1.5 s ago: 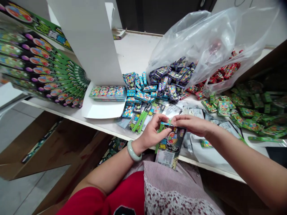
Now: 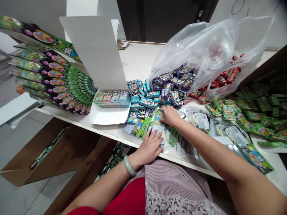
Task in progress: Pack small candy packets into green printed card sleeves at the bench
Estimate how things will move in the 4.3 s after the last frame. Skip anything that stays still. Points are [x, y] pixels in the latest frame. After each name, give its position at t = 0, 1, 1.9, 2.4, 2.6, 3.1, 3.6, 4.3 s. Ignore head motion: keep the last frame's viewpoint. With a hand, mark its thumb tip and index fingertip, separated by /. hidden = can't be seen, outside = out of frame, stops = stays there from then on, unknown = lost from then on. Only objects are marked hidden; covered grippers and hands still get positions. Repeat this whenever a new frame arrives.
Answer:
green printed card sleeve: hidden [171, 126] [171, 124] [171, 121] [172, 121] [176, 144] [178, 156] [177, 157]
left hand: [162, 150]/[163, 139] [166, 128]/[166, 130] [164, 121]/[164, 116] [167, 129]/[166, 126] [169, 130]/[168, 126] [172, 127]/[167, 111] [172, 127]/[173, 130] [176, 129]/[173, 128]
right hand: [159, 119]/[161, 110] [187, 116]/[184, 112] [184, 127]/[187, 110] [177, 127]/[178, 125] [172, 135]/[171, 130] [189, 141]/[195, 125] [196, 135]/[194, 137] [186, 131]/[188, 133]

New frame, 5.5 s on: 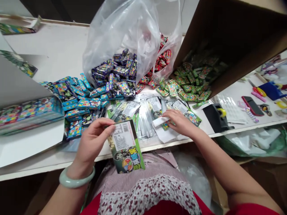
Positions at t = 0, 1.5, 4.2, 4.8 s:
green printed card sleeve: [126, 146] [127, 151] [98, 144] [98, 144]
green candy packet: hidden hidden [137, 113] [116, 131]
left hand: [113, 126]/[112, 126] [118, 128]/[116, 127] [95, 144]/[92, 138] [110, 135]/[108, 131]
right hand: [169, 122]/[162, 118] [145, 111]/[147, 112] [128, 111]/[126, 109] [122, 141]/[122, 119]

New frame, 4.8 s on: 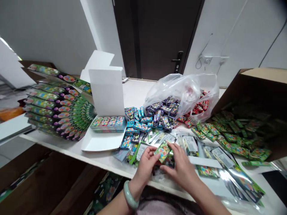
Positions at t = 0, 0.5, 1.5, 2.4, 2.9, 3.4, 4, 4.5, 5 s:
green printed card sleeve: [150, 155] [150, 155] [165, 159] [158, 155] [157, 155] [157, 154] [156, 153] [162, 154] [162, 154]
green candy packet: [163, 152] [167, 156] [187, 166] hidden hidden hidden hidden hidden hidden
red candy packet: hidden hidden hidden hidden hidden [182, 133] [182, 136] [181, 156] hidden
left hand: [160, 152]/[156, 149] [171, 164]/[165, 147] [165, 172]/[169, 146] [160, 163]/[163, 142] [157, 164]/[161, 140] [159, 167]/[159, 141] [159, 164]/[159, 139] [166, 166]/[165, 140] [166, 167]/[163, 141]
right hand: [165, 164]/[168, 143] [166, 167]/[166, 148] [192, 174]/[180, 154] [206, 137]/[202, 135] [188, 120]/[186, 121] [182, 129]/[181, 128] [183, 130]/[182, 129] [176, 144]/[177, 141] [177, 143]/[177, 145]

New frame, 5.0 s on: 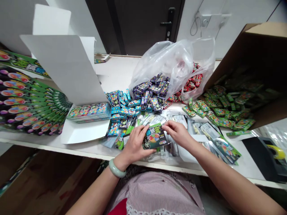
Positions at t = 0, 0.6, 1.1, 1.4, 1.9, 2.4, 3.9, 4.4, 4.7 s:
green printed card sleeve: [150, 137] [147, 138] [145, 142] [148, 143] [148, 143] [148, 143] [148, 143] [148, 143] [149, 140]
purple candy packet: hidden hidden [156, 103] [147, 120] [149, 137] [112, 130] [121, 128] [152, 121] [167, 125]
left hand: [153, 150]/[149, 125] [147, 148]/[147, 126] [150, 159]/[150, 132] [143, 121]/[141, 110] [147, 129]/[145, 120] [106, 127]/[110, 123] [117, 131]/[118, 124] [143, 141]/[139, 122] [146, 152]/[148, 131]
right hand: [163, 126]/[164, 128] [194, 101]/[193, 97] [153, 105]/[155, 103] [147, 128]/[145, 121] [150, 125]/[150, 124] [108, 118]/[114, 118] [123, 138]/[120, 117] [153, 131]/[152, 113] [168, 134]/[168, 118]

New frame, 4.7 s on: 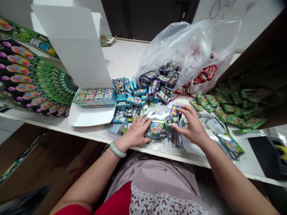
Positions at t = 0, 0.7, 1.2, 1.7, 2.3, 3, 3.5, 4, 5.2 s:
green printed card sleeve: [152, 130] [151, 131] [145, 128] [137, 122] [137, 123] [147, 125] [147, 130] [148, 133] [152, 143]
purple candy packet: [174, 115] [171, 130] hidden hidden [135, 104] hidden hidden hidden hidden
left hand: [150, 141]/[154, 120] [149, 144]/[152, 121] [148, 140]/[146, 118] [134, 138]/[132, 115] [122, 117]/[144, 116] [148, 144]/[145, 118] [148, 141]/[146, 120] [148, 144]/[147, 123] [155, 153]/[150, 132]
right hand: [175, 125]/[176, 109] [174, 139]/[165, 120] [165, 127]/[162, 117] [165, 121]/[163, 113] [158, 137]/[155, 133] [166, 121]/[164, 112] [162, 125]/[161, 118] [163, 122]/[164, 123] [158, 135]/[159, 136]

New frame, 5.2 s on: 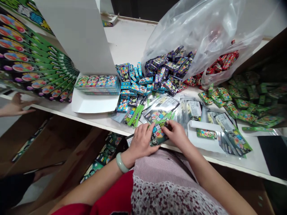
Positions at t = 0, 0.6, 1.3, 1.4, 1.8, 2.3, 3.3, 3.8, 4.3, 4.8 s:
green printed card sleeve: [155, 134] [128, 129] [131, 118] [135, 118] [149, 120] [149, 121] [162, 132] [158, 143] [156, 144] [157, 141]
blue candy packet: hidden [134, 90] [161, 103] [169, 102] [170, 115] [171, 117] [175, 110] [163, 121] [157, 117] [161, 119]
left hand: [158, 144]/[155, 123] [131, 140]/[123, 118] [135, 128]/[129, 108] [138, 128]/[133, 107] [147, 130]/[146, 108] [147, 133]/[148, 110] [159, 124]/[158, 110] [156, 134]/[157, 116] [151, 132]/[152, 120] [152, 130]/[152, 118]
right hand: [162, 127]/[164, 128] [137, 97]/[134, 88] [164, 104]/[164, 95] [169, 104]/[173, 91] [172, 117]/[170, 104] [176, 120]/[173, 98] [176, 115]/[172, 107] [167, 125]/[163, 121] [164, 127]/[159, 121] [166, 127]/[165, 117]

